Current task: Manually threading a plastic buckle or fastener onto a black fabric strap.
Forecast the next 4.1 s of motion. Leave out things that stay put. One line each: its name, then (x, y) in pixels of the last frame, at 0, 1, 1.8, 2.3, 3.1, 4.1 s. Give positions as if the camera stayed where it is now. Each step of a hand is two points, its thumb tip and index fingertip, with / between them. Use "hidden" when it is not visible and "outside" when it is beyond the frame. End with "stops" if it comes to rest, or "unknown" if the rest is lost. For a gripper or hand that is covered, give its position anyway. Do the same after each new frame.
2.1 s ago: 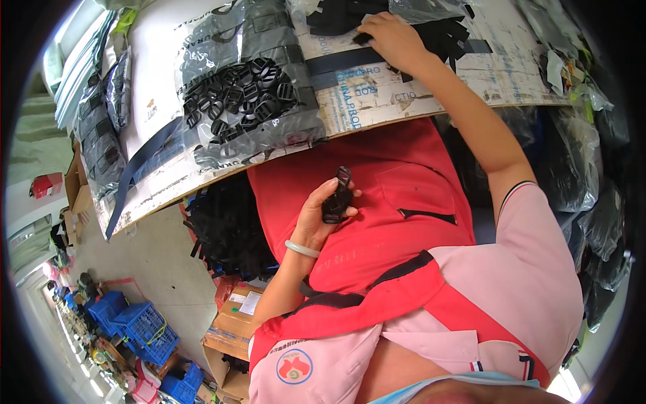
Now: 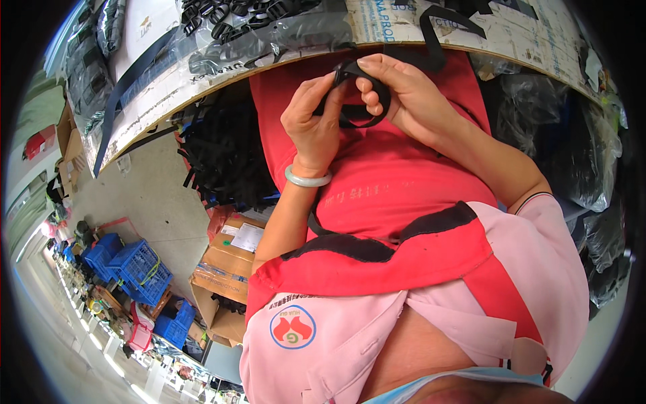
black fabric strap: (382, 99) (355, 91) (263, 135) hidden hidden hidden
black fabric strap: (430, 32) (430, 32) (430, 32) (430, 32) (406, 56) hidden
black plastic buckle: (342, 72) (343, 79) (227, 186) hidden hidden hidden
black plastic buckle: hidden hidden hidden (321, 123) (331, 102) (356, 102)
small bunch of black plastic buckles: (323, 105) (319, 109) (311, 143) (307, 163) (320, 139) (339, 136)
left hand: (342, 87)/(337, 74) (342, 91)/(339, 80) (218, 196)/(211, 181) (316, 141)/(303, 105) (323, 104)/(329, 106) (348, 103)/(353, 101)
right hand: (371, 60)/(362, 68) (353, 84)/(354, 71) (327, 99)/(333, 104) (330, 114)/(329, 119) (395, 59)/(395, 44) (446, 95)/(438, 87)

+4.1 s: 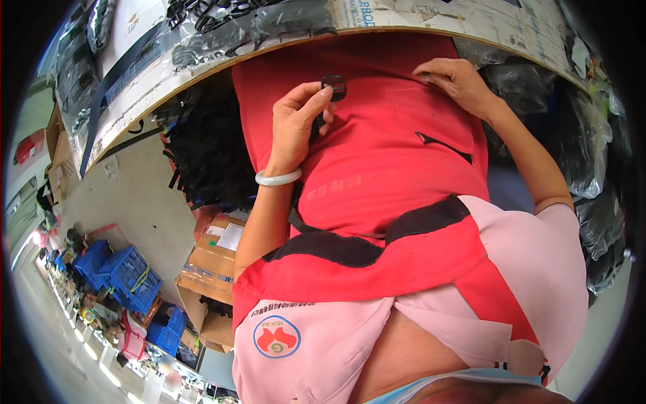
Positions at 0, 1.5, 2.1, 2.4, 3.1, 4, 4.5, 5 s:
black fabric strap: hidden (348, 80) (337, 76) (340, 79) (360, 100) (350, 93) (344, 83) (339, 76)
black plastic buckle: (334, 88) (330, 71) (331, 73) (336, 75) (344, 79) (333, 79) (332, 73) (332, 81)
left hand: (326, 89)/(332, 88) (328, 86)/(325, 78) (332, 86)/(328, 84) (340, 91)/(334, 89) (344, 93)/(338, 91) (324, 76)/(333, 77) (325, 77)/(331, 73) (324, 84)/(327, 74)
right hand: (426, 79)/(419, 72) (336, 57)/(333, 49) (326, 57)/(322, 46) (330, 54)/(325, 48) (335, 52)/(327, 64) (343, 78)/(339, 76) (350, 75)/(345, 67) (343, 66)/(342, 77)

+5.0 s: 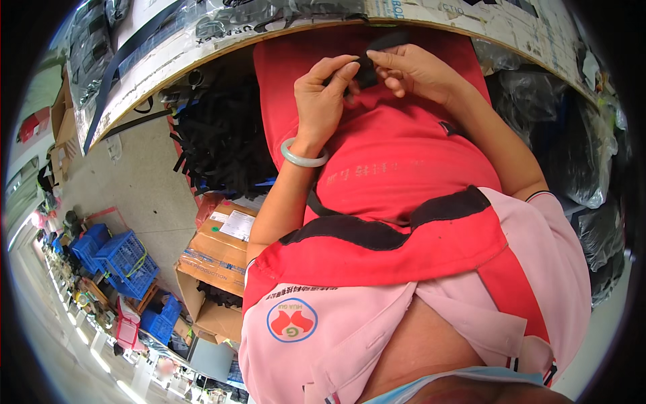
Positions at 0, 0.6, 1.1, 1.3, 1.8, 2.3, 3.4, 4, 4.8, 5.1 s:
black fabric strap: hidden hidden outside outside outside (398, 53) (366, 48) (341, 68) hidden hidden
black plastic buckle: (361, 66) (210, 149) hidden hidden hidden hidden hidden hidden hidden hidden
black plastic buckle: hidden hidden (333, 76) (353, 74) (355, 30) (352, 24) (345, 35) (329, 94) hidden hidden
black plastic buckle: hidden hidden hidden hidden hidden hidden hidden hidden (243, 122) (276, 90)
small bunch of black plastic buckles: hidden (202, 198) (243, 149) (266, 126) (337, 67) hidden hidden hidden hidden hidden
left hand: (355, 67)/(358, 59) (177, 177)/(179, 164) (316, 55)/(341, 59) (351, 72)/(353, 66) (344, 27)/(357, 40) (352, 41)/(355, 32) (340, 37)/(345, 36) (314, 98)/(321, 95) (239, 109)/(235, 91) (277, 89)/(275, 71)
right hand: (374, 52)/(371, 63) (322, 83)/(324, 89) (343, 79)/(340, 78) (364, 76)/(364, 82) outside (374, 28)/(373, 46) (372, 43)/(375, 41) (357, 46)/(359, 54) outside outside

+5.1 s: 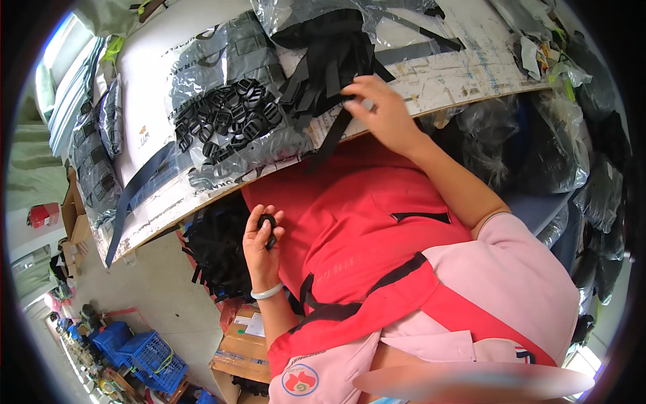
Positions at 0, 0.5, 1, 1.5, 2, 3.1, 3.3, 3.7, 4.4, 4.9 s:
black fabric strap: hidden (381, 46) (372, 99) (338, 191) (336, 193) (321, 197) (321, 213) (275, 235) hidden hidden
black plastic buckle: (266, 223) (301, 208) (306, 187) (306, 181) (307, 180) (311, 188) (317, 202) (221, 280) hidden hidden
black plastic buckle: hidden hidden hidden hidden hidden hidden hidden hidden (275, 217) (289, 207)
left hand: (267, 223)/(261, 207) (305, 209)/(299, 193) (304, 191)/(312, 198) (310, 190)/(305, 179) (311, 194)/(308, 185) (308, 196)/(307, 188) (312, 207)/(314, 201) (219, 289)/(219, 282) (279, 220)/(282, 206) (297, 209)/(301, 199)
right hand: (349, 109)/(348, 90) (385, 54)/(390, 51) (376, 109)/(373, 110) (322, 178)/(322, 188) (316, 174)/(317, 180) (321, 182)/(323, 185) (322, 199)/(327, 205) (326, 140)/(323, 133) (310, 171)/(291, 164) (299, 198)/(307, 208)

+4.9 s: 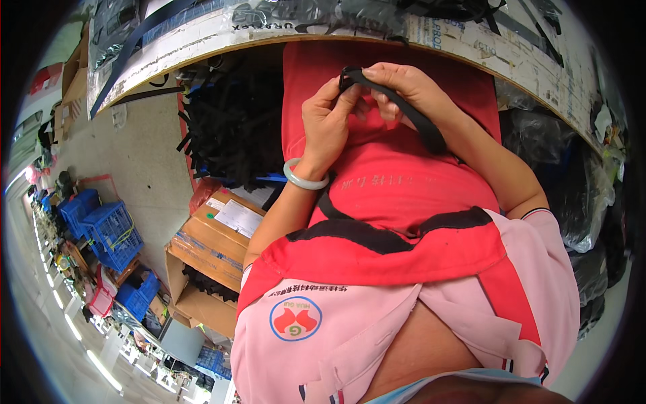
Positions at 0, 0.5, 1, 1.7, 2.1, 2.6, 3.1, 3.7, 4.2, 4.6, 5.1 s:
black fabric strap: (406, 106) (411, 104) (403, 106) (370, 78) (365, 80) (369, 83) (362, 82) (223, 137) hidden hidden hidden
black plastic buckle: (348, 79) (357, 66) (354, 78) (362, 66) (354, 75) (357, 71) (354, 73) hidden hidden hidden hidden
left hand: (356, 87)/(364, 79) (357, 77)/(359, 61) (340, 80)/(353, 73) (354, 74)/(357, 64) (343, 71)/(344, 61) (351, 78)/(351, 67) (347, 83)/(348, 70) (225, 157)/(220, 146) outside outside outside
right hand: (369, 73)/(369, 90) (377, 60)/(366, 67) (368, 75)/(360, 76) (372, 67)/(374, 63) (375, 79)/(372, 77) (370, 76)/(375, 87) (366, 66)/(363, 73) (349, 84)/(350, 89) (360, 102)/(361, 106) (364, 94)/(364, 97) (363, 98)/(362, 100)

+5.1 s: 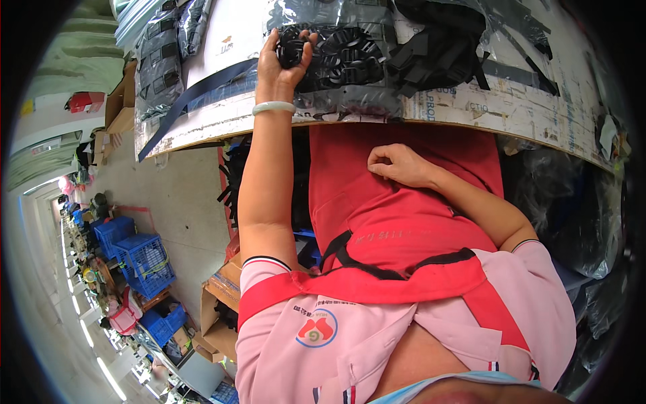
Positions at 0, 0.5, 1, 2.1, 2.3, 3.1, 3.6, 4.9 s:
black fabric strap: hidden hidden hidden hidden hidden (414, 85) (409, 177) (394, 162)
handful of black plastic buckles: (292, 48) (298, 53) (352, 115) (370, 167) (372, 163) (375, 169) (375, 176) (368, 177)
black plastic buckle: hidden hidden (365, 84) (374, 134) (376, 129) (383, 138) (381, 143) (379, 151)
left hand: (277, 29)/(298, 32) (282, 30)/(303, 31) (338, 79)/(363, 81) (363, 141)/(377, 144) (365, 140)/(382, 142) (376, 144)/(385, 146) (380, 153)/(388, 153) (375, 153)/(380, 150)
right hand: (374, 169)/(374, 170) (374, 142)/(373, 144) (384, 96)/(378, 84) (393, 177)/(388, 173) (397, 166)/(391, 162) (433, 100)/(419, 87) (400, 148)/(396, 154) (390, 158)/(385, 151)

